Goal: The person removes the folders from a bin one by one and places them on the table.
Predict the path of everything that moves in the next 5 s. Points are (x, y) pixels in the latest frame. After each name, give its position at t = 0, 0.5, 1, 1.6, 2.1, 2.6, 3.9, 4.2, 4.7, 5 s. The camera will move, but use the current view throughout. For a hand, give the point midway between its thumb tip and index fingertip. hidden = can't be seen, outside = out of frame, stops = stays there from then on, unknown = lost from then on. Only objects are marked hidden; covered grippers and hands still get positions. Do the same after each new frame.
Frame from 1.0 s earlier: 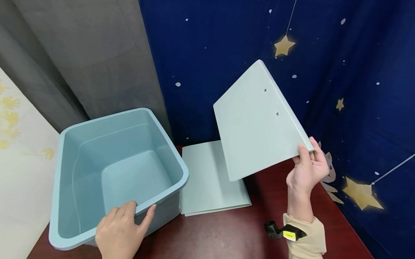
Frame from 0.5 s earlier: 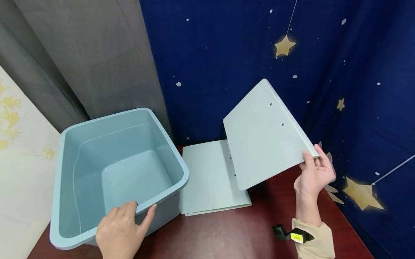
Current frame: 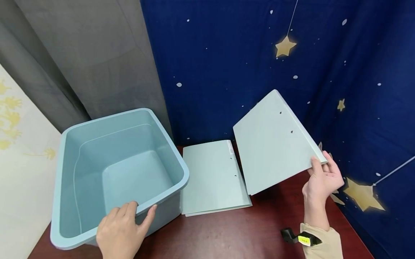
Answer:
pale green folder: (274, 144) (278, 149) (278, 153) (276, 156) (275, 159) (275, 160) (276, 166) (276, 168) stops
right hand: (315, 154) (317, 158) (315, 161) (313, 164) (310, 167) (310, 169) (315, 180) (315, 181) (315, 184) (314, 185)

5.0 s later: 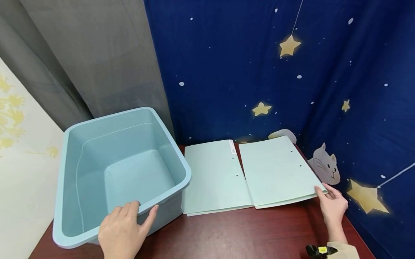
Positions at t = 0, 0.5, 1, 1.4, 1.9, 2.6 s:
right hand: (317, 186) (316, 188) (316, 188) (316, 188) (311, 183) (307, 180)

